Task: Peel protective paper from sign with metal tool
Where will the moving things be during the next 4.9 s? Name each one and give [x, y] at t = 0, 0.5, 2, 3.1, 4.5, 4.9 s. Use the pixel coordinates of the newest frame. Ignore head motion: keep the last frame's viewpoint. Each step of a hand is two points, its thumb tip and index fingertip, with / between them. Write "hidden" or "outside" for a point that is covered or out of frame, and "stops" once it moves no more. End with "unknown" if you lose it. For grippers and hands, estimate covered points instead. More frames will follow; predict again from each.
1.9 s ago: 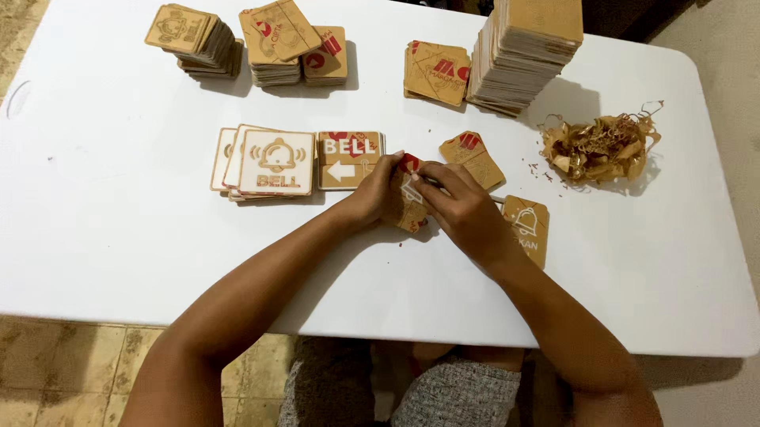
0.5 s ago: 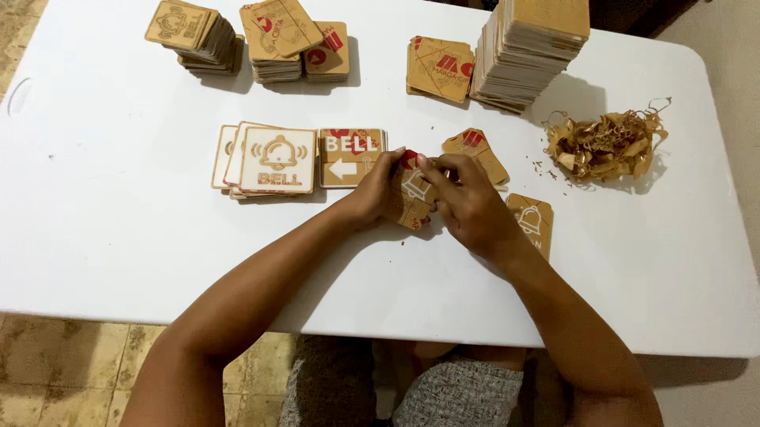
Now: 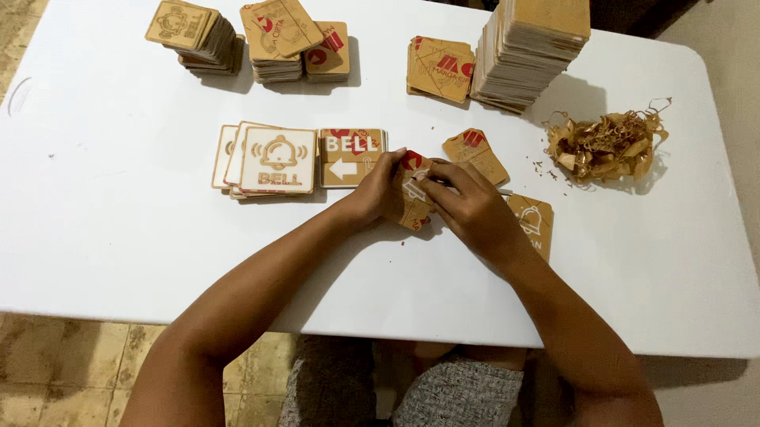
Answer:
thin metal tool: [502, 195] [500, 199] [499, 203] [682, 200] [509, 199] [510, 191]
left hand: [414, 148]/[436, 168] [414, 150]/[441, 174] [414, 151]/[438, 168] [408, 154]/[456, 167] [417, 154]/[438, 174] [409, 142]/[444, 167]
right hand: [427, 195]/[420, 183] [425, 197]/[415, 186] [426, 197]/[409, 178] [624, 150]/[616, 116] [437, 203]/[423, 189] [437, 215]/[428, 211]

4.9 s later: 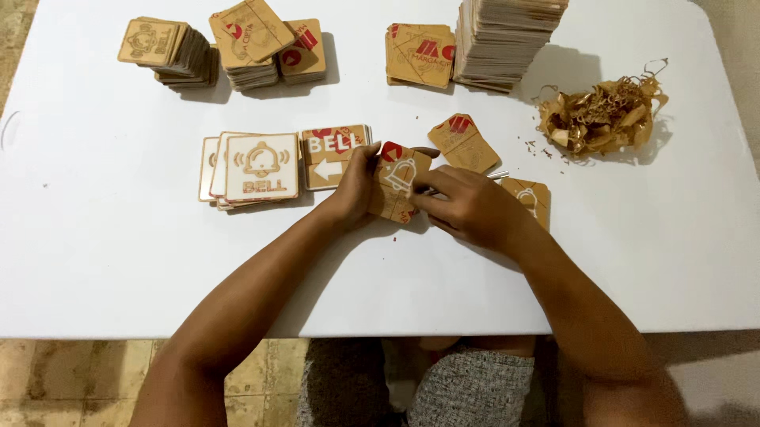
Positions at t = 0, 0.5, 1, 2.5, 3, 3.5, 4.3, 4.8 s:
thin metal tool: [498, 177] [503, 177] [500, 179] [491, 182] [498, 178] [702, 160] [569, 174] [494, 183]
right hand: [425, 208]/[415, 205] [433, 209]/[419, 208] [435, 210]/[417, 210] [430, 216]/[411, 218] [438, 213]/[416, 208] [627, 113]/[609, 84] [440, 194]/[419, 179] [424, 207]/[415, 207]

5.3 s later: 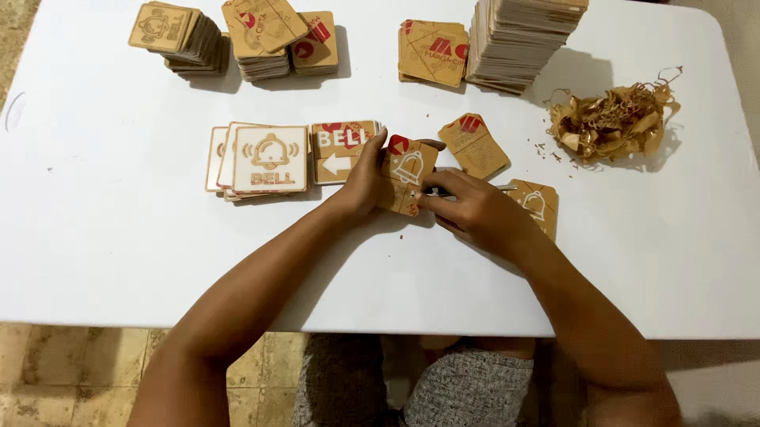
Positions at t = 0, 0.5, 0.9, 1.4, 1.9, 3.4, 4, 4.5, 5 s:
thin metal tool: [505, 187] [505, 189] [505, 190] [502, 196] [500, 192] [710, 189] [508, 190] [497, 192] [494, 194]
right hand: [435, 206]/[423, 205] [432, 207]/[422, 206] [432, 205]/[420, 204] [431, 210]/[417, 204] [433, 207]/[414, 198] [648, 134]/[634, 96] [433, 201]/[419, 192] [422, 208]/[409, 201] [423, 207]/[409, 201]

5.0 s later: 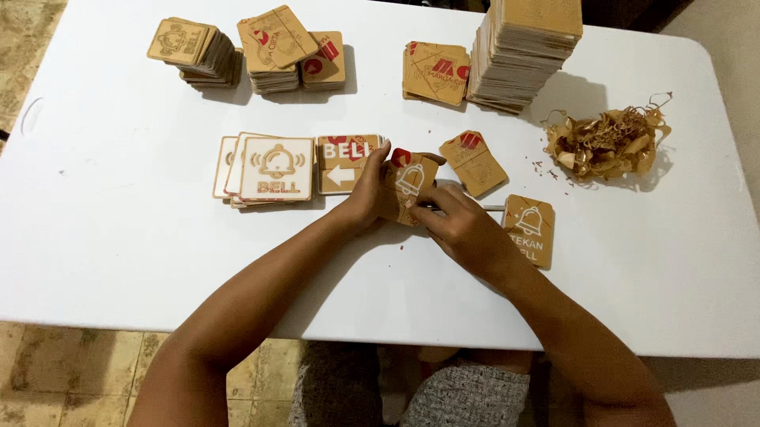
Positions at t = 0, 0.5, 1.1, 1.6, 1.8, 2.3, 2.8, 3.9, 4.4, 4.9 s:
thin metal tool: [493, 208] [492, 205] [494, 204] [494, 204] [493, 203] [494, 202] [493, 206] [588, 184] [690, 198] [518, 189]
right hand: [424, 219]/[411, 212] [425, 218]/[412, 213] [422, 216]/[410, 208] [419, 217]/[410, 206] [420, 216]/[410, 207] [422, 215]/[409, 205] [421, 217]/[412, 210] [509, 155]/[509, 141] [624, 150]/[617, 124] [448, 198]/[436, 192]

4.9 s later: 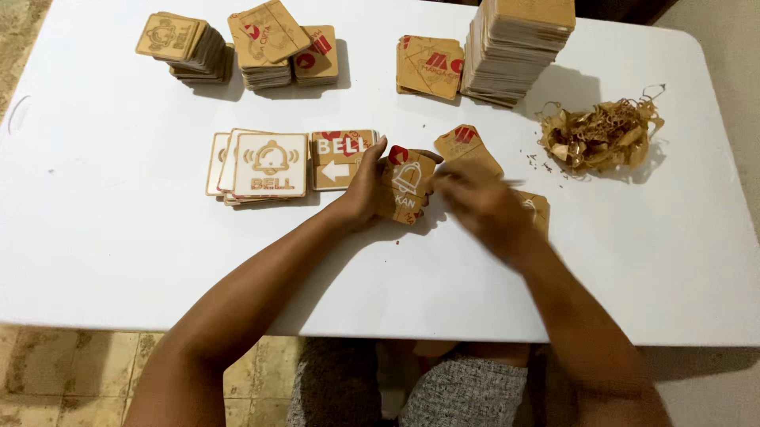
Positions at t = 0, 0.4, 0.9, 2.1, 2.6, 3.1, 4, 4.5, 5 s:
thin metal tool: [513, 183] [485, 193] [485, 193] [481, 196] [489, 192] [677, 183] [561, 191] [497, 196] [496, 197]
right hand: [444, 193]/[431, 187] [415, 213]/[407, 204] [415, 211]/[406, 204] [415, 215]/[403, 209] [424, 211]/[409, 204] [608, 137]/[597, 112] [505, 172]/[495, 157] [425, 219]/[416, 212] [426, 223]/[417, 222]

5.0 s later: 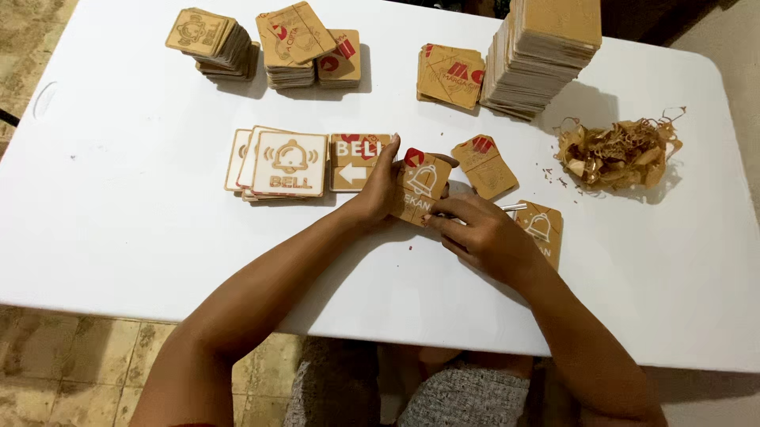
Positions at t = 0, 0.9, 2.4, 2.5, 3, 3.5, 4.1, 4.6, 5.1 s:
thin metal tool: [513, 208] [507, 214] [710, 216] [713, 218] [718, 227] [693, 210] [509, 209] [526, 203] [710, 208]
left hand: [407, 134]/[454, 167] [401, 134]/[445, 166] [397, 132]/[456, 167] [395, 133]/[455, 167] [393, 132]/[453, 166] [394, 131]/[456, 165] [399, 136]/[456, 162] [395, 133]/[450, 167] [392, 131]/[452, 166]
right hand: [441, 230]/[432, 228] [437, 230]/[426, 225] [648, 166]/[646, 128] [649, 164]/[655, 130] [669, 172]/[650, 143] [634, 150]/[625, 130] [441, 226]/[426, 217] [451, 214]/[444, 213] [647, 158]/[635, 129]

